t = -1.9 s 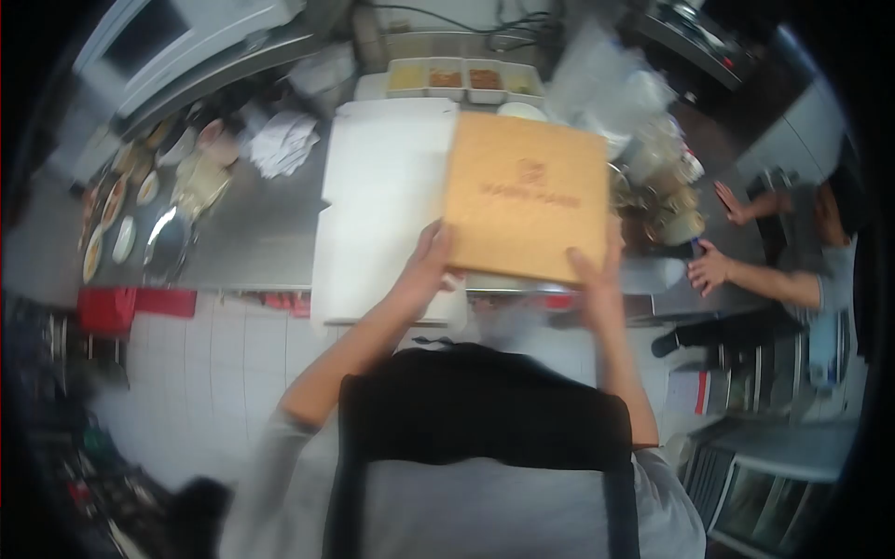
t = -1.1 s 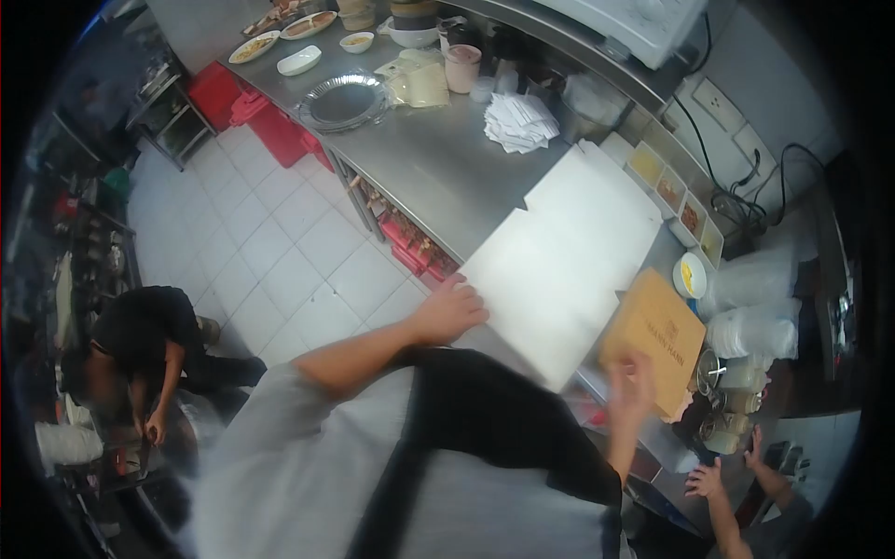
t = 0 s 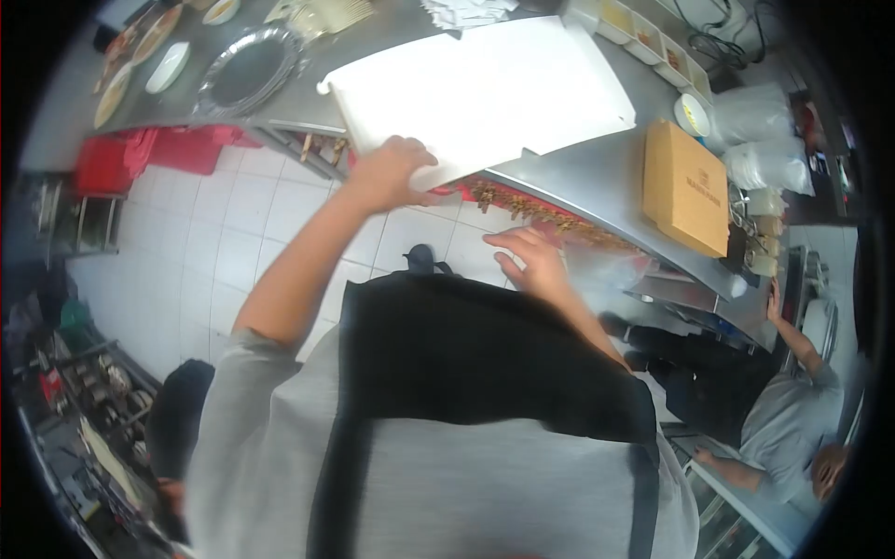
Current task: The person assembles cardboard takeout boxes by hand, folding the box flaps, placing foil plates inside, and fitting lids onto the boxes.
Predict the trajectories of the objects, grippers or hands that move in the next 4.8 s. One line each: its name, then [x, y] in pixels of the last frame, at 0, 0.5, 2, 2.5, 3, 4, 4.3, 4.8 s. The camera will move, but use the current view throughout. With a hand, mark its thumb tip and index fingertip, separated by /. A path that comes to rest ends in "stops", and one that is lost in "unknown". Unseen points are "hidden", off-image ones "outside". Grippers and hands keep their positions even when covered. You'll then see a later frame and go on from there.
brown cardboard takeout box with white inside: [482, 98] [480, 92] [461, 75] [449, 74] [453, 76] [463, 55] [471, 64] [484, 83]
left hand: [423, 203]/[431, 164] [386, 173]/[385, 162] [404, 148]/[409, 146] [407, 146]/[414, 139] [408, 150]/[421, 151] [359, 83]/[386, 83] [356, 61]/[364, 49] [397, 74]/[397, 59]
right hand: [500, 257]/[490, 241] [476, 237]/[469, 218] [437, 166]/[447, 175] [432, 169]/[442, 173] [430, 170]/[441, 174] [398, 138]/[412, 117] [409, 138]/[411, 119] [401, 110]/[407, 103]

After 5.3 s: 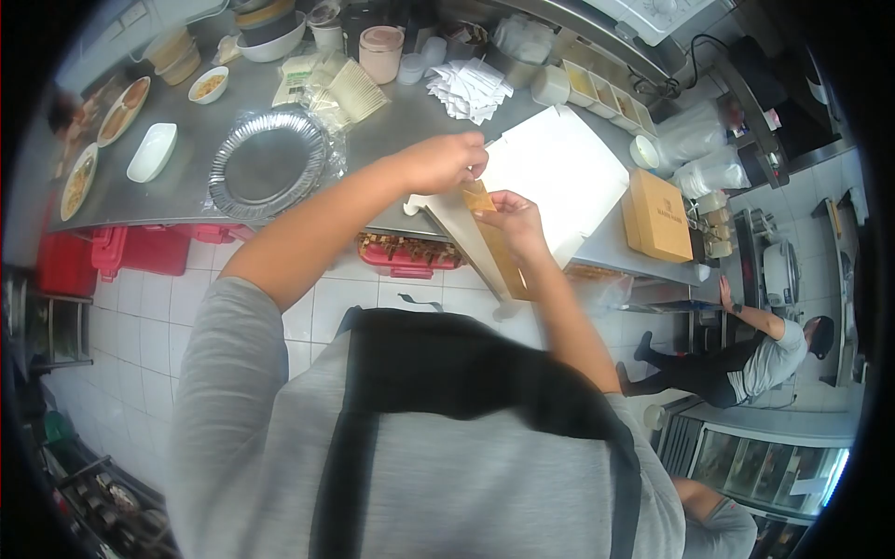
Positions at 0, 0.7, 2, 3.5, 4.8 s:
brown cardboard takeout box with white inside: [545, 190] [548, 190] [536, 174] [523, 190] [523, 182]
left hand: [468, 179]/[470, 174] [470, 189]/[478, 186] [398, 62]/[396, 19] [516, 305]/[521, 300] [470, 274]/[480, 261]
right hand: [474, 215]/[480, 202] [470, 209]/[481, 194] [627, 220]/[626, 212] [524, 281]/[527, 273] [480, 252]/[477, 252]

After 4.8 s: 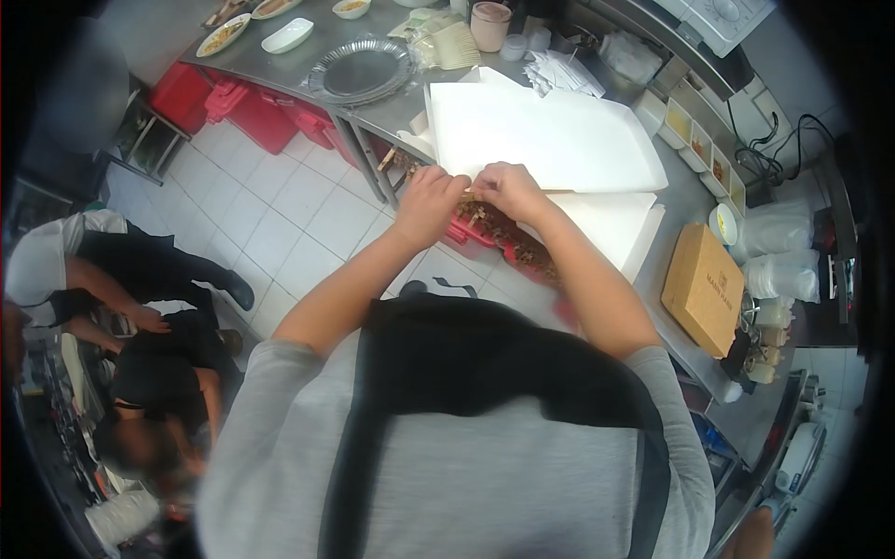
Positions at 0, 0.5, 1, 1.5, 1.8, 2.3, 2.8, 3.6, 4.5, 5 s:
brown cardboard takeout box with white inside: [543, 140] [590, 190] [632, 227] [556, 182] [555, 178] [548, 176] [573, 176] [697, 163] [596, 173] [592, 184]
left hand: [454, 196]/[465, 185] [430, 155]/[464, 129] [589, 289]/[591, 291] [553, 265]/[551, 262] [565, 262]/[566, 264] [571, 264]/[574, 280] [572, 265]/[580, 269] [579, 100]/[633, 67] [357, 109]/[364, 96] [349, 89]/[354, 87]
right hand: [481, 194]/[479, 193] [644, 280]/[641, 281] [609, 345]/[621, 330] [587, 315]/[596, 299] [580, 304]/[591, 301] [595, 294]/[600, 299] [593, 292]/[601, 293] [811, 285]/[806, 275] [602, 229]/[622, 231] [610, 231]/[621, 236]

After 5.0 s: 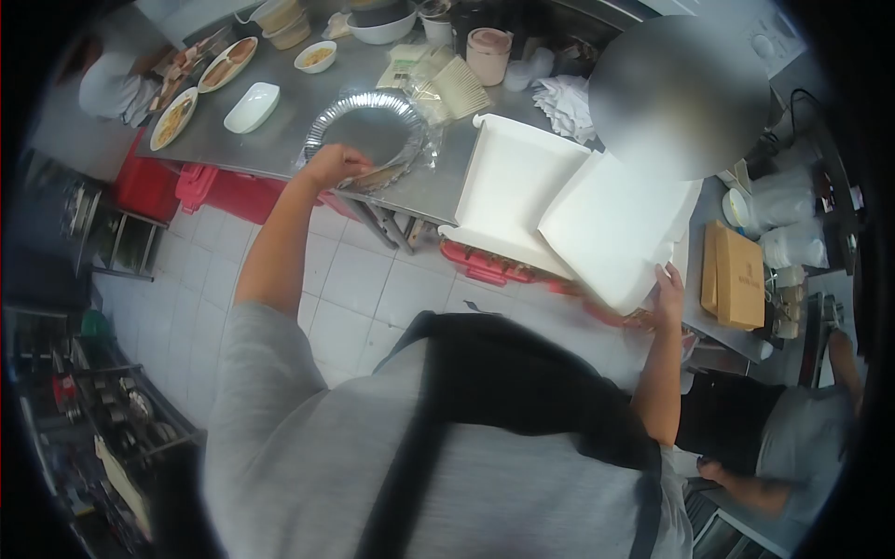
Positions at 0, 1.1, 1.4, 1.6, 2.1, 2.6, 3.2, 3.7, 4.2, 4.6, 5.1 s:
brown cardboard takeout box with white inside: [629, 217] [663, 201] [636, 205] [637, 209] [636, 219] [616, 198] [611, 199] [620, 212] [645, 186] stops
round foil plate: [366, 138] [641, 254] [613, 247] [616, 250] [595, 222] [595, 222] [595, 222] hidden hidden hidden hidden
left hand: [361, 169]/[364, 164] [627, 234]/[635, 213] [604, 149]/[586, 143] [604, 147]/[599, 141] [593, 158]/[595, 150] [587, 134]/[564, 129] [584, 149]/[582, 143] [545, 229]/[586, 187] [583, 205]/[598, 166] [592, 210]/[606, 174] [590, 203]/[600, 176]
right hand: [657, 264]/[662, 261] [677, 251]/[686, 243] [681, 211]/[687, 219] [685, 205]/[692, 207] [682, 226]/[687, 218] [670, 200]/[671, 197] [659, 214]/[663, 199] [635, 282]/[665, 238] [653, 257]/[685, 227] [650, 250]/[674, 235] [643, 244]/[652, 246]

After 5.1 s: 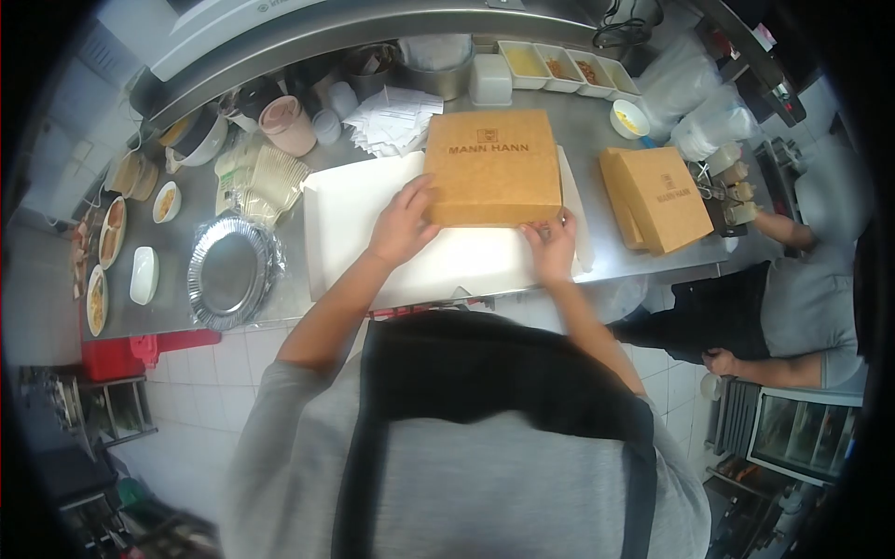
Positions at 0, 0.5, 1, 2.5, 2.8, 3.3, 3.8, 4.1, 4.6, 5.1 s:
brown cardboard takeout box with white inside: [492, 168] [493, 168] [488, 168] [495, 194] [509, 242] [542, 245] [670, 198] [676, 205] [672, 193] [672, 193]
flat white cardboard box blank: [441, 252] [441, 252] [441, 252] [441, 252] [441, 252] [441, 252] [441, 252] [441, 252] [441, 252] [465, 231]
left hand: [437, 228]/[432, 196] [464, 232]/[467, 198] [500, 227]/[505, 193] [462, 129]/[428, 120] [458, 170]/[463, 182] [486, 286]/[479, 281] [518, 253]/[510, 229] [468, 319]/[463, 280] [480, 293]/[482, 269] [481, 281]/[475, 274]
right hand: [522, 230]/[535, 226] [544, 231]/[565, 213] [537, 229]/[543, 219] [572, 153]/[567, 157] [570, 195]/[572, 191] [596, 305]/[598, 279] [727, 215]/[717, 209] [719, 222]/[708, 227] [726, 260]/[727, 249] [581, 265]/[577, 245]

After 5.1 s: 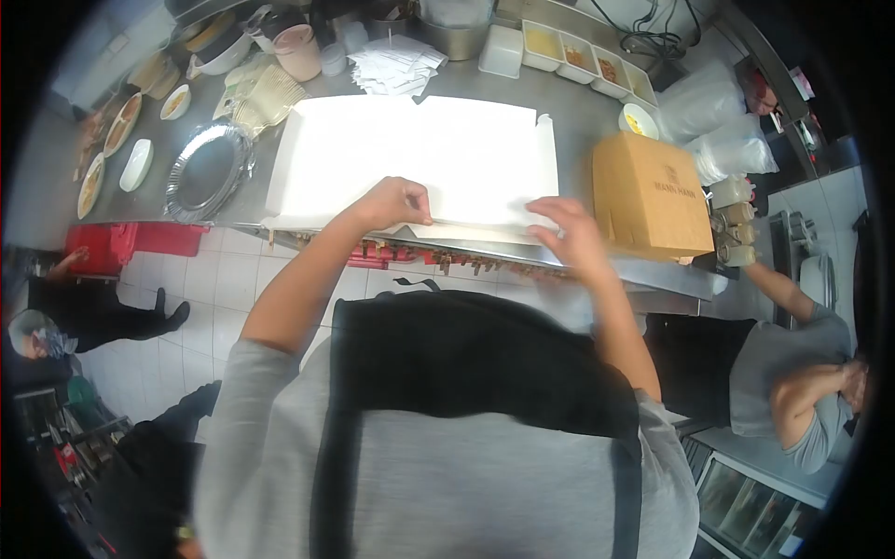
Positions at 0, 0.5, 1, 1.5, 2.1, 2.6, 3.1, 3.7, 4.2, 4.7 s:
flat white cardboard box blank: [417, 165] [411, 164] [409, 159] [400, 160] [404, 158] [408, 154] [406, 160] [386, 146] [438, 163] [436, 163]
left hand: [425, 224]/[422, 216] [422, 235]/[421, 213] [430, 198]/[425, 191] [457, 217]/[455, 212] [493, 214]/[491, 214] [499, 217]/[501, 208] [258, 216]/[260, 188] [321, 224]/[323, 217] [383, 249]/[389, 244] [381, 248]/[389, 244]
right hand: [532, 231]/[534, 209] [493, 236]/[493, 212] [493, 212]/[500, 208] [543, 233]/[537, 223] [532, 218]/[541, 214] [530, 224]/[542, 217] [415, 230]/[410, 211] [348, 255]/[345, 240] [404, 270]/[414, 274] [401, 261]/[412, 267]

